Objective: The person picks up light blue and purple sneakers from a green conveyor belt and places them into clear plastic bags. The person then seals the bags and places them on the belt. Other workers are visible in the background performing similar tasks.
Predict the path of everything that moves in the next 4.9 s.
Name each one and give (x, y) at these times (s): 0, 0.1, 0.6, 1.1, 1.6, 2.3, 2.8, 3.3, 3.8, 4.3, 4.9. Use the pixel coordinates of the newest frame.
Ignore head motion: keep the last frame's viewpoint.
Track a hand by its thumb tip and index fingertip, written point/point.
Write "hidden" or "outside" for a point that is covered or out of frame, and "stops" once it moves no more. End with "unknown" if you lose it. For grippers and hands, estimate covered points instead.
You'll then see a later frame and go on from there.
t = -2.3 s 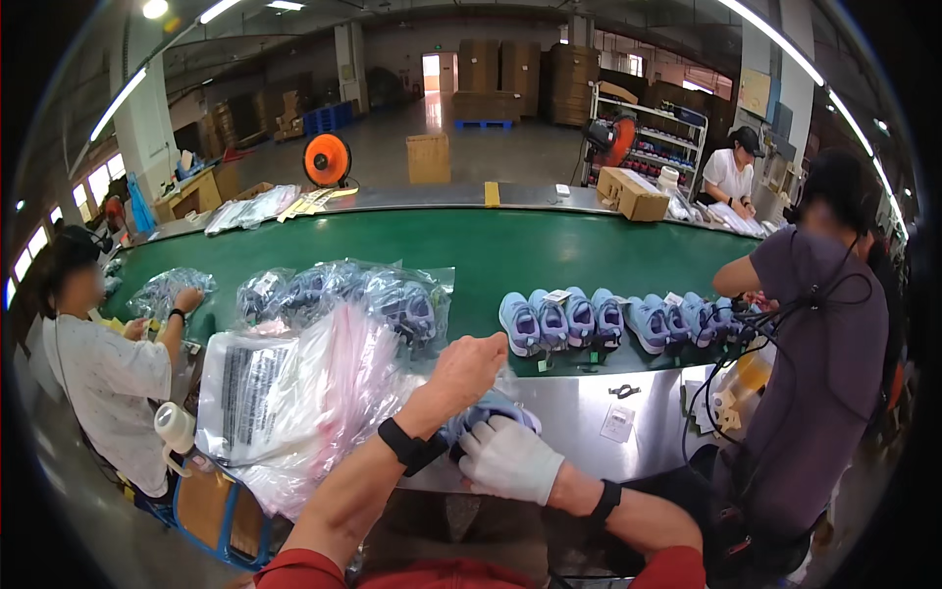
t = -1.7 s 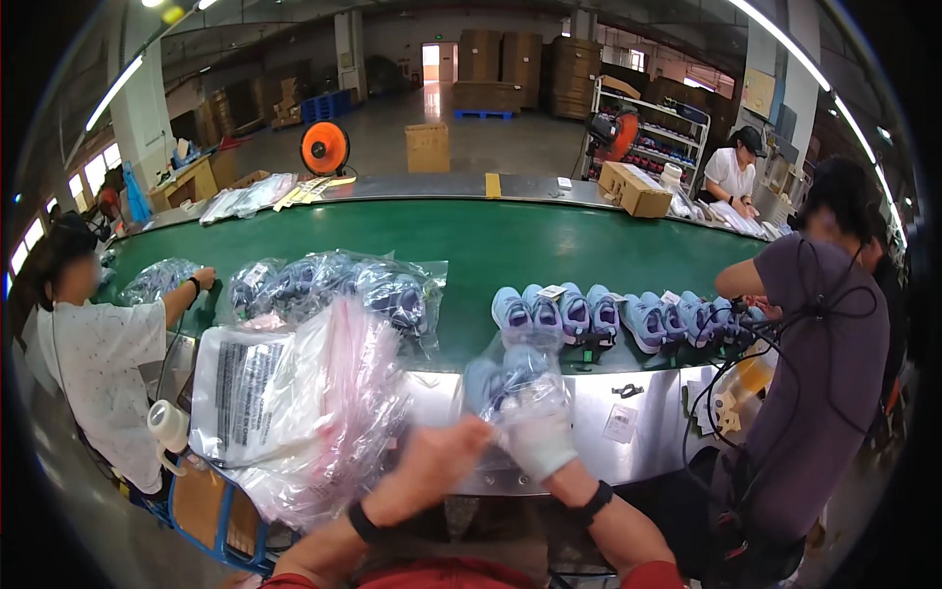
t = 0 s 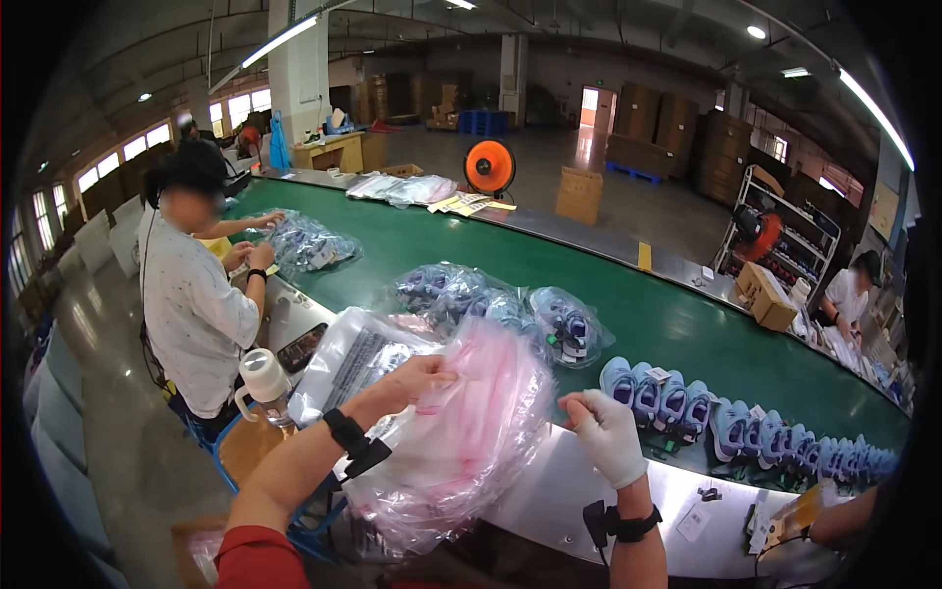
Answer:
light blue and purple sneaker pair: (633, 387) (633, 387) (633, 387) (633, 387) (633, 387) (633, 387) (633, 387) (611, 378) (749, 418) (687, 477) (652, 392)
bundle of clear zip bags: (442, 405) (445, 400) (414, 374) (351, 287) (702, 389) (677, 473) (573, 454) (553, 430) (624, 419) (710, 409) (662, 418)
clear plastic bag: hidden hidden hidden hidden hidden hidden (637, 470) (635, 457) (676, 449) (703, 442) (666, 394)
left hand: (456, 379)/(456, 379) (446, 372)/(452, 369) (402, 360)/(406, 368) (380, 202)/(371, 210) (702, 367)/(689, 376) (675, 536)/(683, 531) (579, 460)/(575, 468) (535, 455)/(532, 456) (626, 418)/(625, 414) (732, 421)/(723, 417) (672, 462)/(664, 451)
right hand: (573, 411)/(569, 411) (534, 399)/(531, 393) (410, 421)/(404, 397) (597, 410)/(590, 397) (682, 413)/(669, 416) (644, 478)/(647, 468) (594, 494)/(591, 490) (578, 404)/(591, 393) (769, 437)/(754, 424) (627, 525)/(635, 510) (619, 395)/(620, 390)

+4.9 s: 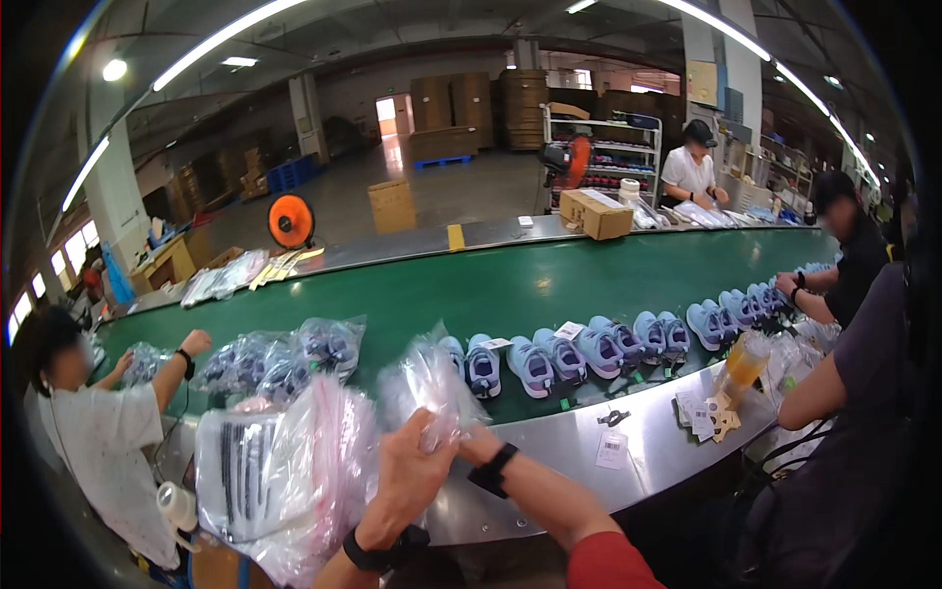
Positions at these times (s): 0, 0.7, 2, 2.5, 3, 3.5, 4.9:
light blue and purple sneaker pair: (427, 375) (365, 342) stops
light blue and purple sneaker pair: (471, 365) (471, 365) (471, 365) (488, 316) (512, 409) (512, 436) (385, 348)
bundle of clear zip bags: (424, 401) (408, 444) (363, 420) (385, 420) (503, 383) (516, 425) (400, 416)
clear plastic bag: (427, 375) (325, 347) stops
clear plastic bag: hidden (433, 446) (435, 409) (447, 428) (500, 408) (507, 437) (385, 348)
left hand: (460, 435)/(450, 427) (381, 411)/(389, 405) (361, 441)/(361, 443) (384, 421)/(387, 426) (526, 402)/(519, 400) (550, 456)/(560, 443) (386, 409)/(391, 403)
right hand: (419, 387)/(423, 381) (458, 438)/(468, 448) (449, 351)/(458, 343) (524, 325)/(514, 330) (520, 464)/(534, 442) (493, 492)/(487, 474) (412, 396)/(416, 395)

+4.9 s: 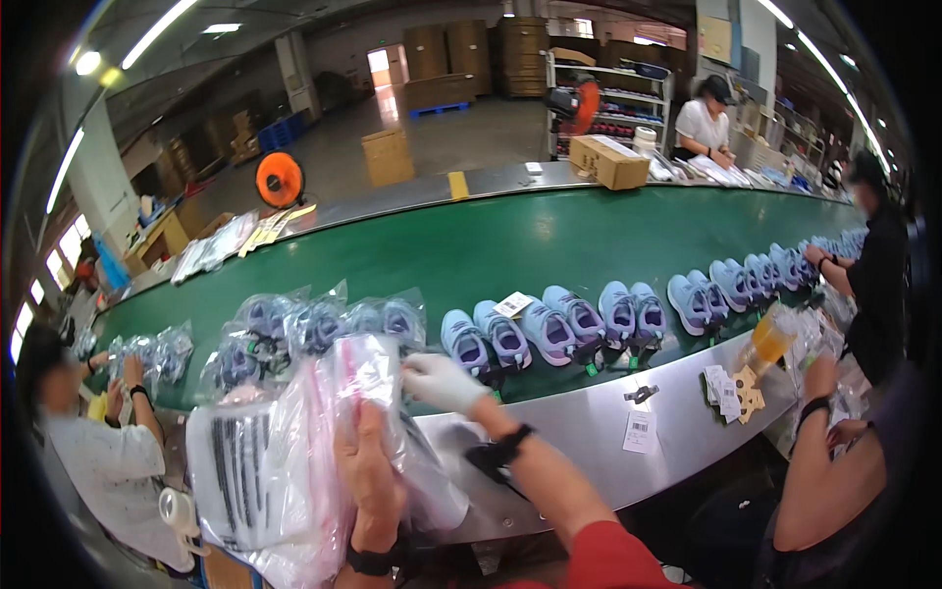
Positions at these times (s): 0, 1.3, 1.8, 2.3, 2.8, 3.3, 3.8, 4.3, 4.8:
light blue and purple sneaker pair: (483, 336) (483, 336) (486, 287) (538, 433) (537, 434) (538, 426) (496, 400) (388, 328) (388, 328)
bundle of clear zip bags: (383, 412) (351, 427) (369, 413) (505, 396) (549, 418) (522, 475) (521, 429) (431, 433) (418, 435)
clear plastic bag: hidden (433, 447) (457, 458) (511, 455) (537, 448) (552, 446) (504, 407) (388, 328) (388, 328)
left hand: (367, 406)/(373, 396) (341, 441)/(345, 446) (377, 419)/(385, 427) (534, 404)/(529, 399) (583, 452)/(573, 450) (519, 512)/(525, 502) (572, 484)/(577, 466) (402, 414)/(406, 408) (376, 419)/(382, 411)
right hand: (400, 378)/(405, 374) (472, 329)/(475, 311) (513, 295)/(511, 308) (543, 459)/(555, 434) (508, 474)/(501, 461) (491, 465)/(478, 449) (456, 468)/(460, 457) (422, 370)/(430, 380) (554, 409)/(564, 402)

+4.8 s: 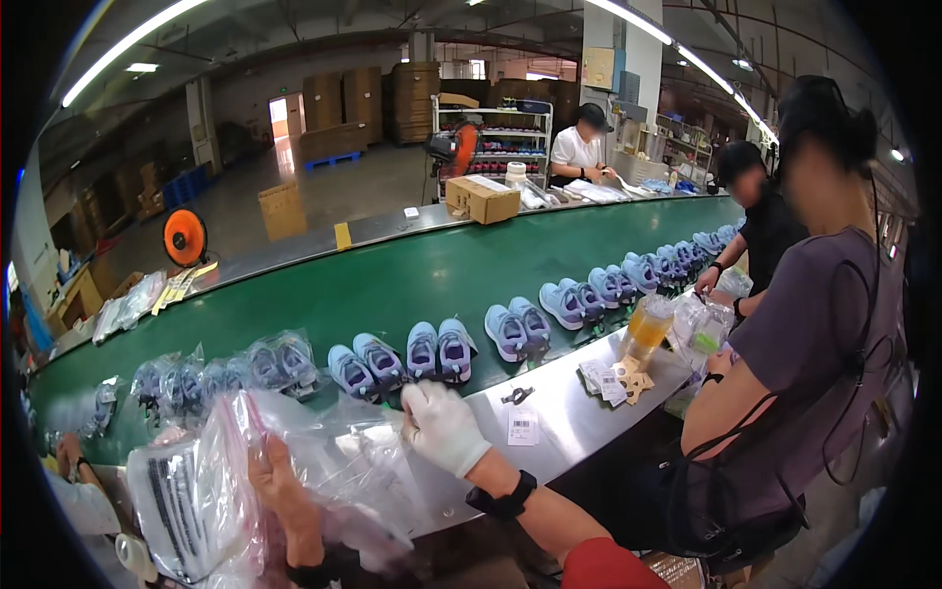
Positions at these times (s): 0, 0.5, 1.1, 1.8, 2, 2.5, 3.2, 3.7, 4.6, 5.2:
light blue and purple sneaker pair: (365, 365) (365, 365) (342, 366) (386, 422) (386, 434) (374, 455) (309, 342) (205, 375) stops
light blue and purple sneaker pair: (439, 350) (439, 350) (439, 350) (439, 350) (439, 350) (439, 350) (439, 350) (439, 350) (439, 350) (378, 364)
bundle of clear zip bags: (302, 449) (346, 455) (277, 442) (299, 411) (313, 417) (381, 422) (315, 409) (342, 445) (293, 428) (293, 440)
clear plastic bag: (365, 449) (364, 433) (345, 450) (351, 455) (335, 444) (354, 450) (309, 334) (205, 375) stops
clear plastic bag: hidden hidden hidden hidden hidden hidden hidden hidden (359, 460) (355, 422)
left hand: (267, 437)/(272, 431) (336, 497)/(327, 497) (281, 458)/(285, 469) (302, 403)/(308, 413) (348, 414)/(348, 418) (442, 441)/(444, 438) (326, 425)/(326, 435) (314, 432)/(319, 433) (285, 442)/(286, 461) (293, 467)/(295, 475)
right hand: (405, 418)/(413, 412) (345, 451)/(338, 438) (346, 392)/(356, 372) (447, 414)/(443, 402) (418, 455)/(434, 433) (380, 491)/(372, 488) (292, 370)/(302, 361) (374, 458)/(380, 465) (369, 513)/(360, 504) (350, 404)/(363, 389)

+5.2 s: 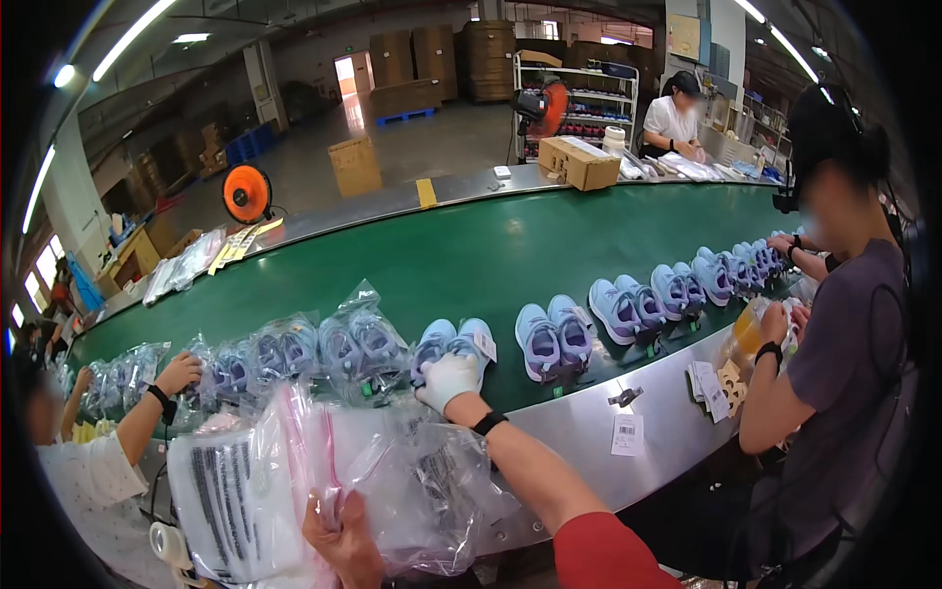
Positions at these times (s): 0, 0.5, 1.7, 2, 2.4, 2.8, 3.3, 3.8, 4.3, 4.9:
light blue and purple sneaker pair: (452, 353) (602, 334) (490, 447) (465, 441) (403, 330) (344, 358) stops
light blue and purple sneaker pair: (553, 337) (553, 337) (553, 337) (553, 337) (553, 337) (553, 337) (553, 337) (553, 337) (494, 347) (563, 314)
bundle of clear zip bags: (353, 464) (405, 437) (419, 480) (471, 436) (413, 410) (413, 450) (378, 464) (355, 457) (364, 455) (375, 445)
clear plastic bag: (434, 486) (493, 511) (497, 461) (482, 459) (405, 331) (347, 359) stops
clear plastic bag: hidden hidden hidden hidden hidden hidden (463, 501) (441, 511) (463, 482) (469, 490)
left hand: (352, 496)/(354, 501) (402, 444)/(409, 449) (457, 533)/(463, 525) (501, 461)/(496, 458) (457, 460)/(443, 462) (404, 448)/(408, 447) (416, 476)/(415, 474) (378, 477)/(374, 494) (378, 480)/(379, 490) (381, 447)/(386, 456)
right hand: (417, 395)/(433, 378) (696, 354)/(627, 333) (463, 492)/(460, 467) (431, 500)/(433, 494) (384, 362)/(393, 353) (445, 445)/(438, 452) (485, 487)/(481, 470) (429, 503)/(420, 484) (467, 395)/(482, 378) (613, 363)/(588, 365)

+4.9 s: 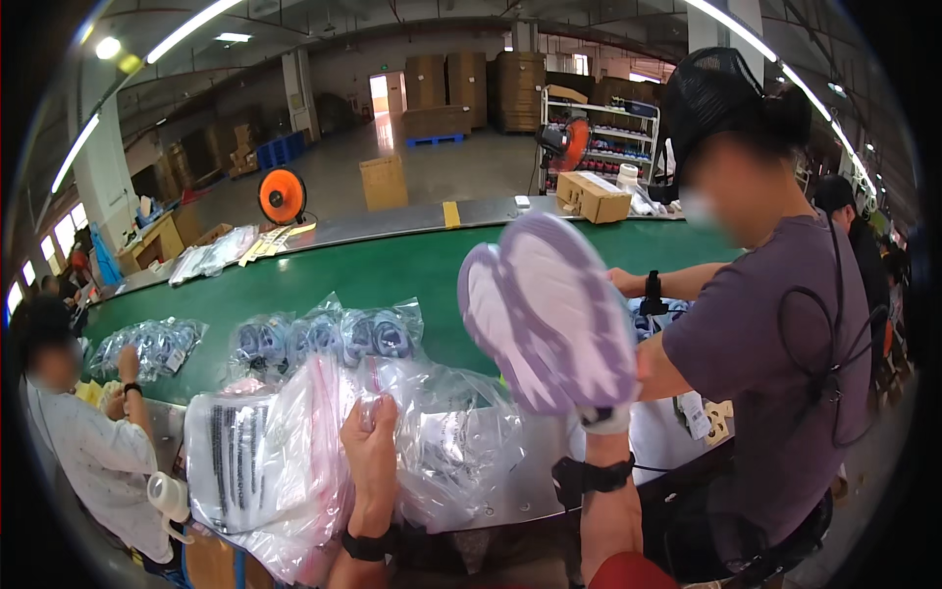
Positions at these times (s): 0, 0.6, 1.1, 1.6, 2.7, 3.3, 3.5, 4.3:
light blue and purple sneaker pair: (548, 317) (478, 444) (454, 407) (457, 362) (477, 320) stops
bundle of clear zip bags: (386, 401) (439, 371) (440, 420) (455, 380) (378, 409) (431, 400) (422, 397) (439, 396)
clear plastic bag: (456, 439) (454, 424) (465, 405) (459, 361) (483, 315) stops
clear plastic bag: hidden hidden hidden hidden (467, 431) (470, 441) (476, 440) (490, 442)
left hand: (390, 402)/(393, 412) (471, 384)/(467, 390) (458, 464)/(461, 458) (472, 410)/(463, 416) (385, 406)/(393, 412) (439, 418)/(433, 431) (414, 414)/(414, 425) (433, 394)/(437, 405)
right hand: (584, 356)/(565, 358) (460, 506)/(457, 491) (447, 445)/(456, 436) (436, 413)/(445, 403) (528, 412)/(539, 399) (451, 455)/(447, 447) (510, 383)/(506, 376) (647, 352)/(604, 341)

